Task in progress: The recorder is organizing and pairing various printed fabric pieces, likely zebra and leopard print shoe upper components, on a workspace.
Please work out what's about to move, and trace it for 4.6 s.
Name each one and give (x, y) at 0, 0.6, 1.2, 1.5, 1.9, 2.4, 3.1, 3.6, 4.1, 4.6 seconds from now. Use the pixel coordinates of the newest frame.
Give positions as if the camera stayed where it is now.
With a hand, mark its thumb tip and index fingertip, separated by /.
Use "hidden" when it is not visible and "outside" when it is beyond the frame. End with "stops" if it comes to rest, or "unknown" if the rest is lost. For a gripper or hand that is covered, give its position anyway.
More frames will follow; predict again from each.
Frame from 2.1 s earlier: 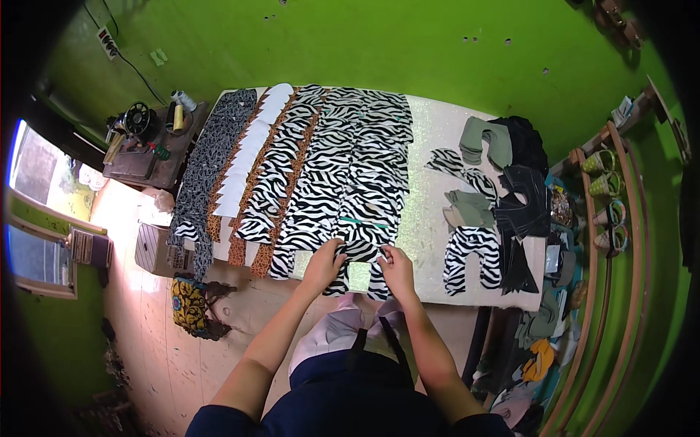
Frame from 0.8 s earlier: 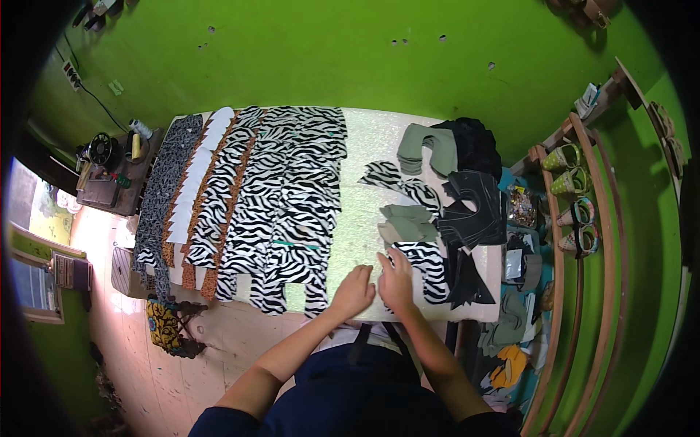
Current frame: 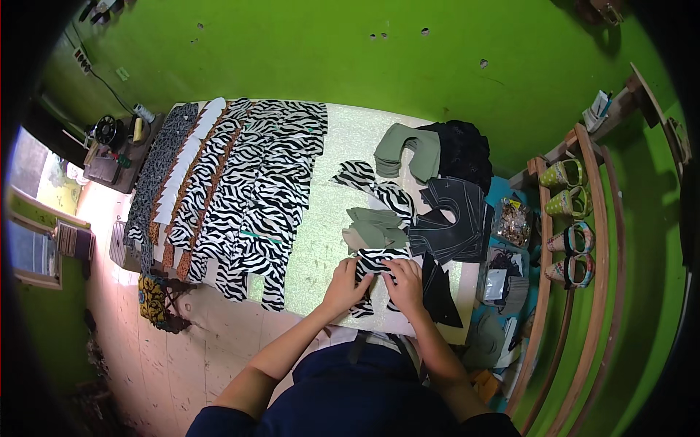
U-shaped zebra print fabric piece: (378, 260) (305, 238) (315, 237) (315, 237) (315, 237) (315, 237) (315, 237) (308, 239) (315, 239) (329, 178)
small zebra print fabric piece: (355, 173) (355, 173) (354, 175) (354, 176) (350, 189) (326, 210) (310, 234) (310, 235) (315, 236) (329, 175)
left hand: (369, 277)/(357, 256) (296, 240)/(288, 231) (333, 215)/(334, 203) (322, 207)/(323, 197) (330, 203)/(333, 192) (317, 215)/(314, 214) (301, 238)/(300, 226) (297, 244)/(300, 233) (303, 235)/(305, 229) (313, 184)/(312, 176)
right hand: (385, 275)/(385, 262) (314, 246)/(312, 231) (359, 193)/(366, 174) (364, 187)/(368, 178) (361, 197)/(361, 193) (333, 221)/(338, 215) (324, 243)/(325, 228) (324, 250)/(323, 232) (327, 242)/(328, 232) (345, 187)/(349, 180)

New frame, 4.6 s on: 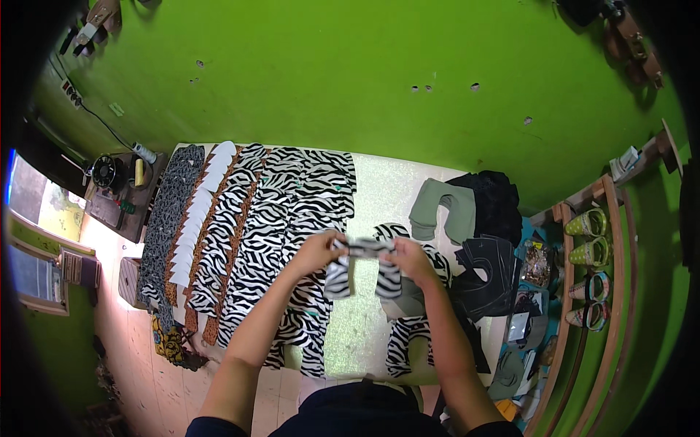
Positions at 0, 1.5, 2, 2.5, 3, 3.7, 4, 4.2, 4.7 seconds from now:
U-shaped zebra print fabric piece: (364, 249) (371, 164) stops
U-shaped zebra print fabric piece: (413, 327) (414, 326) (424, 324) (413, 328) (406, 334) (403, 300) (383, 285) (356, 262) (355, 262)
left hand: (346, 253)/(343, 243) (397, 344)/(394, 329) (413, 333)/(406, 308) (401, 345)/(388, 316) (395, 344)/(381, 320) (393, 304)/(382, 283) (372, 290)/(356, 270) (350, 268)/(329, 252) (351, 264)/(342, 239)
right hand: (380, 256)/(382, 245) (427, 335)/(431, 321) (426, 326)/(438, 311) (422, 331)/(430, 306) (415, 339)/(416, 323) (412, 306)/(419, 290) (401, 287)/(400, 277) (373, 259)/(370, 251) (390, 238)/(396, 229)

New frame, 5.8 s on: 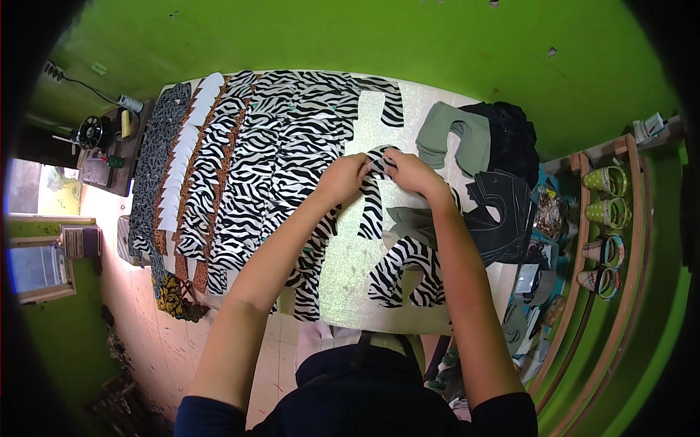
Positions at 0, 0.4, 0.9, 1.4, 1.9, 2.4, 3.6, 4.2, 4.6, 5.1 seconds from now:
U-shaped zebra print fabric piece: (363, 184) (363, 184) (346, 187) (352, 186) (374, 85) (377, 91) (373, 96) stops
U-shaped zebra print fabric piece: (409, 252) (409, 252) (409, 252) (409, 252) (409, 252) (409, 252) (409, 252) (411, 256) (362, 241) (337, 206)
small zebra print fabric piece: (377, 162) (350, 184) (348, 186) (352, 188) (373, 88) (377, 91) hidden hidden hidden hidden
left hand: (371, 166)/(365, 166) (336, 187)/(331, 183) (333, 191)/(333, 175) (334, 192)/(329, 181) (356, 96)/(350, 81) (366, 121)/(370, 110) (388, 279)/(375, 268) (381, 273)/(373, 269) (335, 263)/(332, 256) (307, 231)/(302, 219)
right hand: (387, 169)/(386, 160) (360, 192)/(365, 176) (359, 198)/(361, 180) (363, 199)/(365, 186) (388, 100)/(397, 89) (394, 113)/(393, 95) (417, 274)/(436, 259) (425, 277)/(433, 265) (375, 265)/(401, 244) (352, 234)/(365, 216)

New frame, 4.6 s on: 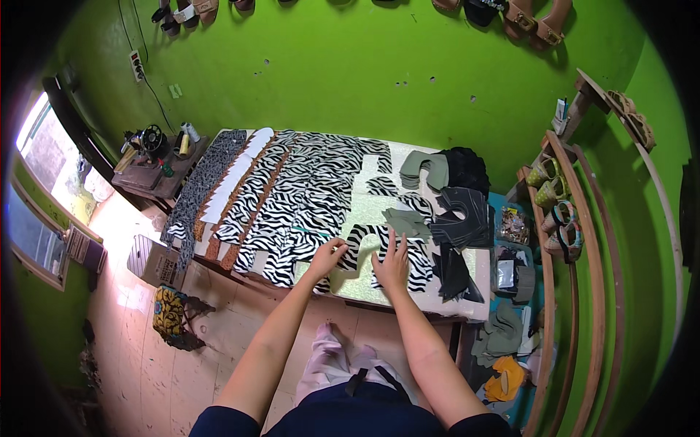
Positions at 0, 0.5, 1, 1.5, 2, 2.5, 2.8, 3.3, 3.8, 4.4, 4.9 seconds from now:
U-shaped zebra print fabric piece: (367, 231) (350, 214) (356, 220) (356, 220) (356, 220) (356, 220) (356, 220) (356, 220) (352, 221) (366, 184) (375, 157)
small zebra print fabric piece: (382, 187) (382, 187) (385, 187) (383, 187) (382, 187) (382, 188) (368, 200) (350, 219) (353, 219) (366, 184) (375, 157)
left hand: (347, 247)/(344, 247) (327, 233)/(324, 225) (358, 215)/(357, 203) (374, 198)/(371, 190) (375, 197)/(370, 186) (371, 193)/(369, 194) (359, 201)/(354, 201) (340, 226)/(336, 224) (339, 225)/(342, 216) (353, 191)/(353, 180) (364, 166)/(362, 158)
right hand: (377, 254)/(394, 230) (359, 239)/(369, 224) (386, 207)/(389, 201) (388, 200)/(390, 190) (388, 197)/(390, 190) (390, 195)/(394, 195) (377, 204)/(384, 200) (358, 229)/(365, 221) (359, 231)/(366, 222) (376, 196)/(381, 190) (388, 170)/(392, 159)

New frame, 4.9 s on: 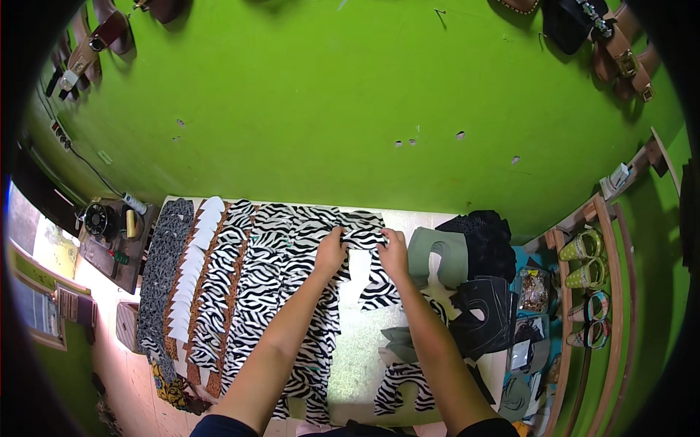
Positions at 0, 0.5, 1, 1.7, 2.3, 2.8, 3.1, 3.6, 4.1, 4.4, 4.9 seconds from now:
U-shaped zebra print fabric piece: (406, 374) (406, 374) (406, 374) (409, 374) (371, 368) (338, 324) (348, 325) stops
small zebra print fabric piece: (378, 294) (378, 294) (378, 294) (378, 294) (378, 294) (378, 294) (378, 294) (373, 291) (373, 297) (349, 314) (340, 307)
left hand: (347, 245)/(342, 232) (349, 256)/(346, 248) (377, 326)/(377, 314) (389, 382)/(377, 364) (365, 366)/(347, 344) (323, 323)/(317, 317) (330, 306)/(325, 298) (364, 295)/(358, 283) (359, 294)/(356, 292) (338, 306)/(335, 304) (329, 301)/(328, 300)
right hand: (379, 245)/(383, 230) (380, 255)/(376, 245) (380, 318)/(379, 309) (417, 371)/(422, 358) (384, 365)/(387, 351) (357, 325)/(360, 312) (375, 300)/(379, 287) (381, 291)/(388, 274) (388, 292)/(388, 288) (365, 313)/(364, 303) (365, 321)/(370, 302)

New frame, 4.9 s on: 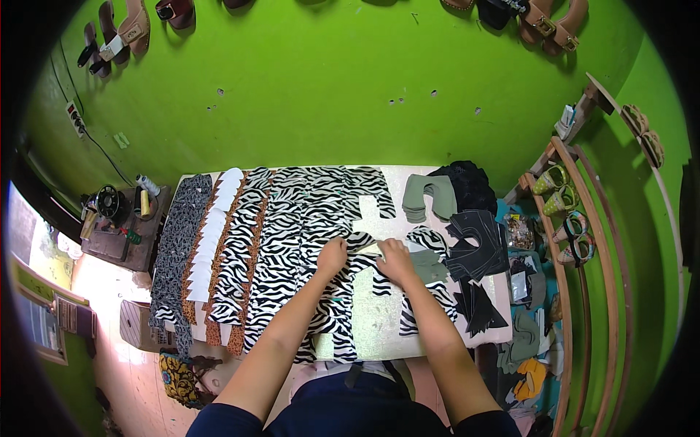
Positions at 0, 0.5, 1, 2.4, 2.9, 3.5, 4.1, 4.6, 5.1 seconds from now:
U-shaped zebra print fabric piece: (362, 262) (362, 262) (362, 262) (362, 262) (364, 260) (363, 260) (369, 207) (365, 199) (368, 196)
small zebra print fabric piece: (357, 241) (340, 237) (360, 243) (360, 258) (364, 257) (363, 258) (369, 204) (365, 195) hidden
left hand: (345, 244)/(343, 245) (328, 243)/(327, 245) (347, 245)/(345, 245) (350, 271)/(350, 268) (353, 268)/(350, 268) (350, 264)/(354, 254) (357, 218)/(350, 209) (353, 211)/(352, 204) (384, 235)/(381, 218)
right hand: (377, 258)/(380, 241) (373, 253)/(374, 249) (400, 240)/(402, 233) (367, 262)/(369, 255) (369, 272)/(379, 255) (373, 264)/(375, 253) (380, 215)/(383, 204) (378, 210)/(376, 205) (384, 229)/(384, 224)

